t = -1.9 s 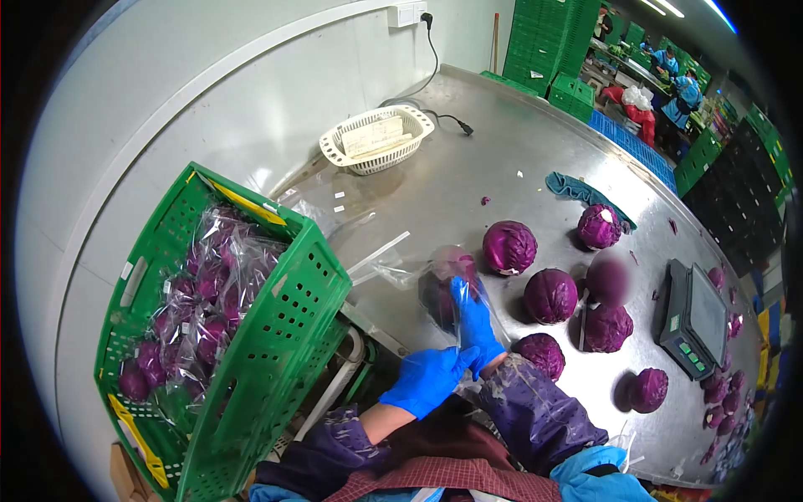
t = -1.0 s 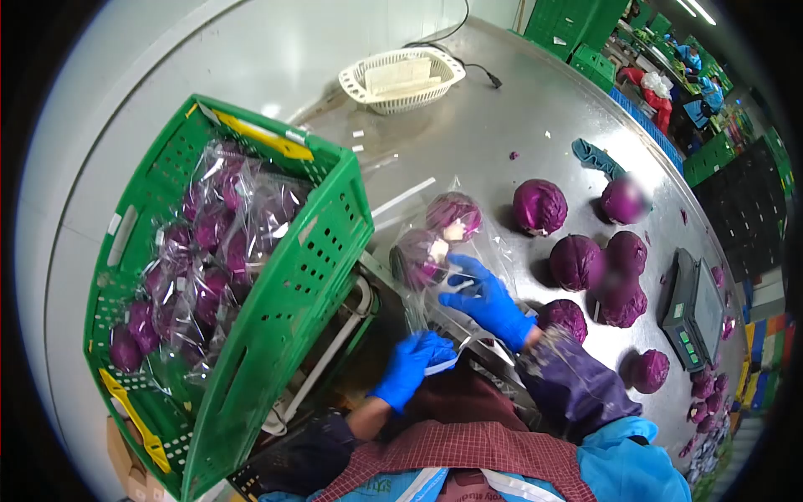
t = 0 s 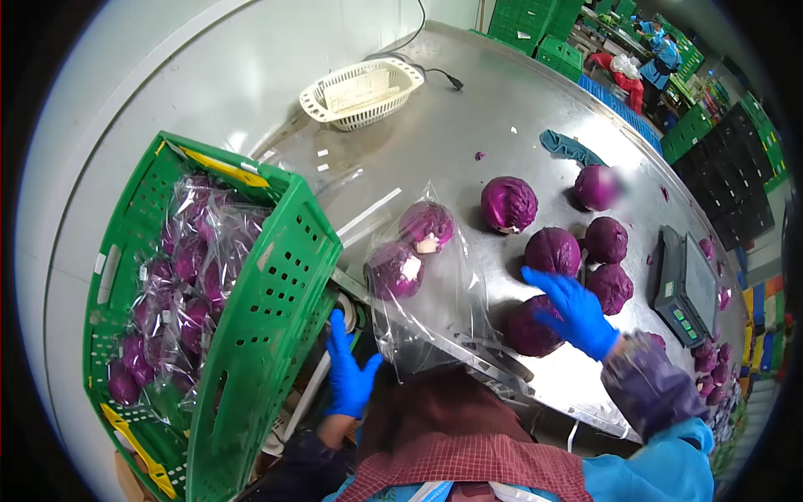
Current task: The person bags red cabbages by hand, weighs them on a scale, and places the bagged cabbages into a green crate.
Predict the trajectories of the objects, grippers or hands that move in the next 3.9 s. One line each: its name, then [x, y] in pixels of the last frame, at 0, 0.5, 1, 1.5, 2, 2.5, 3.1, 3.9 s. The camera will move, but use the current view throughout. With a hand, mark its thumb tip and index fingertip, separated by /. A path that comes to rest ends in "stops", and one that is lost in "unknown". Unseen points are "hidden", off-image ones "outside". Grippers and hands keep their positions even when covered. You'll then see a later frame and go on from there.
clear bag with two red cabbages: [413, 254] [413, 250] [445, 284] [438, 273] [442, 281] [446, 271] [466, 264] [129, 399]
left hand: [385, 358]/[347, 318] [393, 305]/[401, 282] [345, 230]/[382, 248] [363, 278]/[399, 300] [368, 307]/[375, 310] [448, 300]/[431, 254] [439, 312]/[390, 243] [94, 428]/[101, 414]
right hand: [547, 325]/[533, 294] [462, 238]/[458, 238] [522, 214]/[513, 221] [474, 233]/[484, 216] [470, 227]/[470, 213] [474, 227]/[478, 222] [491, 214]/[469, 225] [118, 400]/[147, 380]

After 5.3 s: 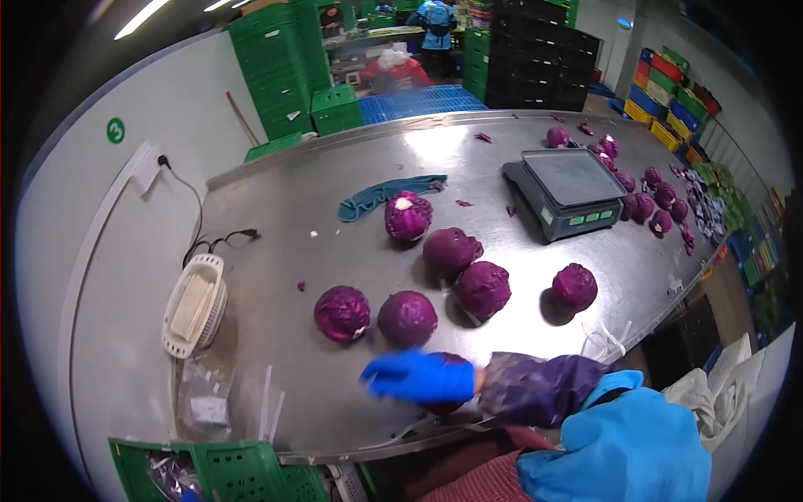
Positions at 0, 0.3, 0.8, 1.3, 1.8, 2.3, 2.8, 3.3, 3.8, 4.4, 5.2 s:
smooth red cabbage: [449, 252] [449, 252] [449, 252] [429, 257] [438, 248] [406, 328] [353, 426] [332, 436] [303, 439] [282, 456] [282, 456]
clear plastic bag: hidden hidden [205, 383] [213, 389] [225, 386] [281, 401] [281, 451] [278, 454] [286, 433] [284, 469] [278, 478]
left hand: outside/[194, 501] [275, 457]/[269, 446] [286, 435]/[287, 428] [246, 409]/[242, 407] [235, 383]/[236, 386] [332, 409]/[332, 404] [307, 418]/[314, 413] [350, 471]/[308, 457] [360, 469]/[366, 462] [381, 492]/[381, 479] [358, 498]/[365, 489]
right hand: [375, 391]/[367, 381] [448, 231]/[459, 222] [473, 211]/[466, 215] [417, 240]/[421, 229] [440, 228]/[433, 233] [451, 284]/[410, 294] [364, 394]/[348, 404] [337, 402]/[330, 403] [314, 431]/[319, 389] [363, 480]/[352, 474] [360, 498]/[343, 495]

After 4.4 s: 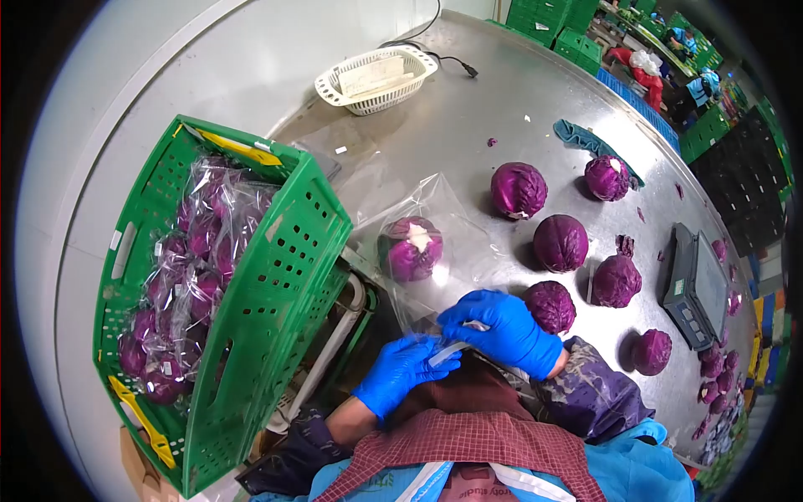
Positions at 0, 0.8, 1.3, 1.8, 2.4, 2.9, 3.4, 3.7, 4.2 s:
smooth red cabbage: [410, 248] [410, 248] [410, 248] [410, 248] [410, 248] [423, 258] [431, 242] [428, 266] [428, 268]
clear plastic bag: [427, 257] [426, 260] [425, 255] [417, 256] [419, 267] [420, 245] [442, 236] [441, 262] [427, 268]
left hand: [444, 358]/[452, 346] [423, 347]/[435, 344] [426, 347]/[426, 339] [392, 311]/[413, 318] [407, 322]/[397, 297] [323, 245]/[327, 243] [362, 238]/[370, 244] [369, 270]/[376, 279] [377, 265]/[367, 249]
right hand: [451, 332]/[443, 319] [442, 348]/[427, 332] [446, 339]/[438, 323] [631, 382]/[617, 389] [473, 310]/[450, 285] [507, 213]/[497, 207] [514, 238]/[504, 243] [490, 247]/[496, 241] [459, 251]/[467, 232]

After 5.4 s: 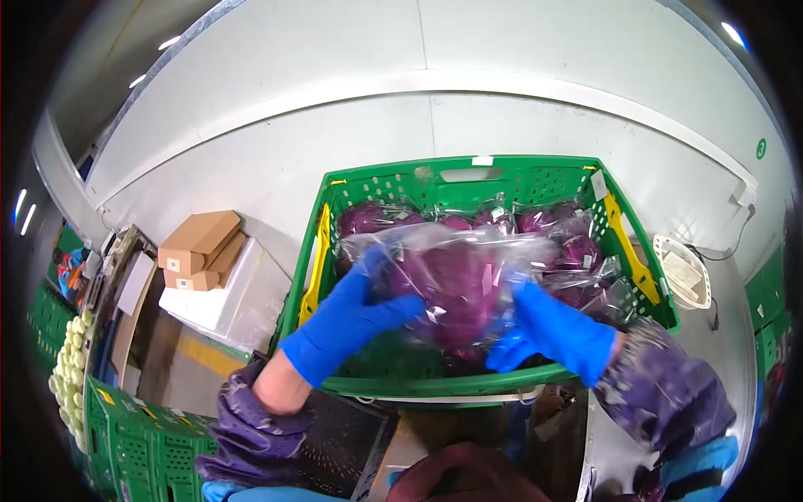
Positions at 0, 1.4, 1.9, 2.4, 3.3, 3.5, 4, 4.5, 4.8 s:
smooth red cabbage: [452, 289] [376, 311] hidden hidden hidden hidden hidden hidden hidden
large red cabbage: outside outside outside outside outside outside outside [674, 480] [656, 475]
clear plastic bag: [452, 274] [378, 309] hidden hidden hidden hidden hidden hidden hidden
clear plastic bag: hidden hidden [629, 351] [629, 351] [636, 346] [644, 388] [636, 392] [657, 419] [639, 439]
left hand: [427, 318]/[415, 245] [374, 326]/[383, 254] unknown
right hand: [507, 270]/[473, 306] [464, 297]/[458, 298] unknown

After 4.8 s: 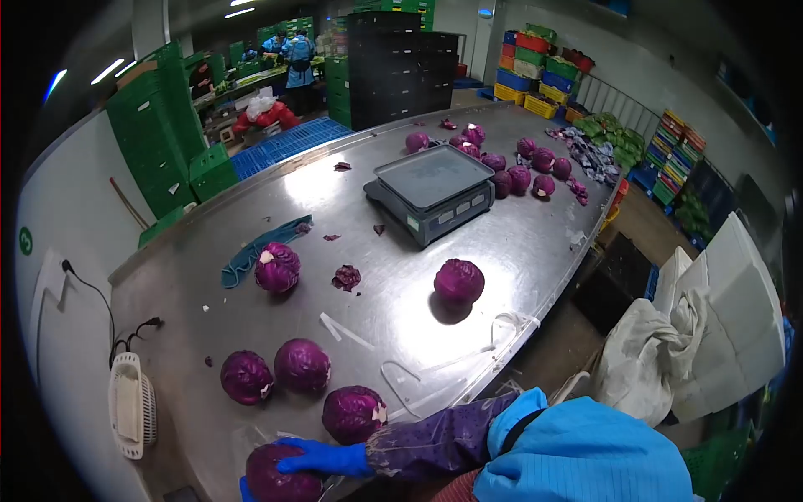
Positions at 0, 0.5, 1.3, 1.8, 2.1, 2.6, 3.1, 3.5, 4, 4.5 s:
large red cabbage: [282, 473] [290, 478] outside outside outside stops
clear plastic bag: [270, 452] [274, 468] outside outside outside outside outside outside outside outside
left hand: [245, 481]/[249, 470] [251, 476]/[255, 476] [156, 473]/[163, 474] outside outside outside outside outside outside outside
right hand: [277, 465]/[266, 445] [286, 474]/[289, 451] [186, 465]/[202, 461] [255, 470]/[269, 461] outside outside outside outside outside [346, 483]/[329, 476]

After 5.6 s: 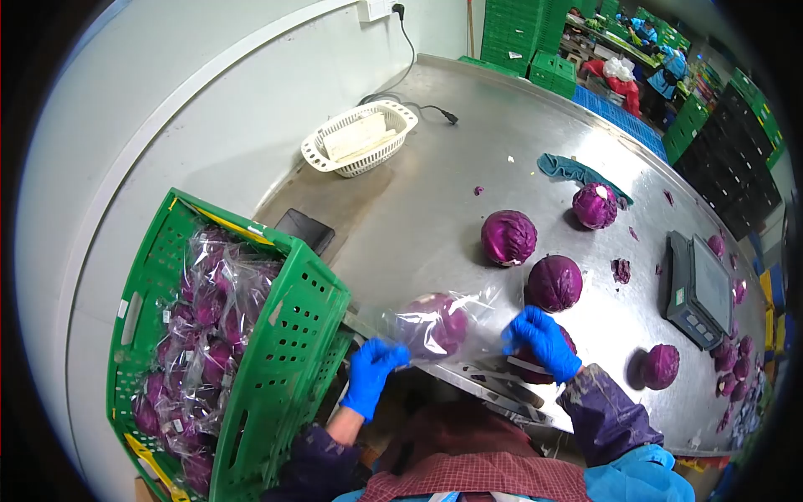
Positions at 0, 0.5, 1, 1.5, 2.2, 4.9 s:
large red cabbage: [434, 324] [442, 329] [457, 330] [464, 321] [157, 440] outside
clear plastic bag: [439, 324] [449, 331] [466, 334] [471, 317] [150, 413] outside
green crate with yellow handles: [217, 355] [217, 355] [217, 355] [217, 355] [217, 355] [241, 441]
left hand: [402, 351]/[401, 346] [385, 338]/[397, 352] [458, 325]/[461, 294] [428, 307]/[418, 285] [150, 482]/[134, 447] outside
right hand: [516, 322]/[513, 327] [480, 292]/[485, 276] [475, 312]/[480, 299] [491, 302]/[482, 293] [188, 390]/[194, 398] [148, 305]/[156, 300]

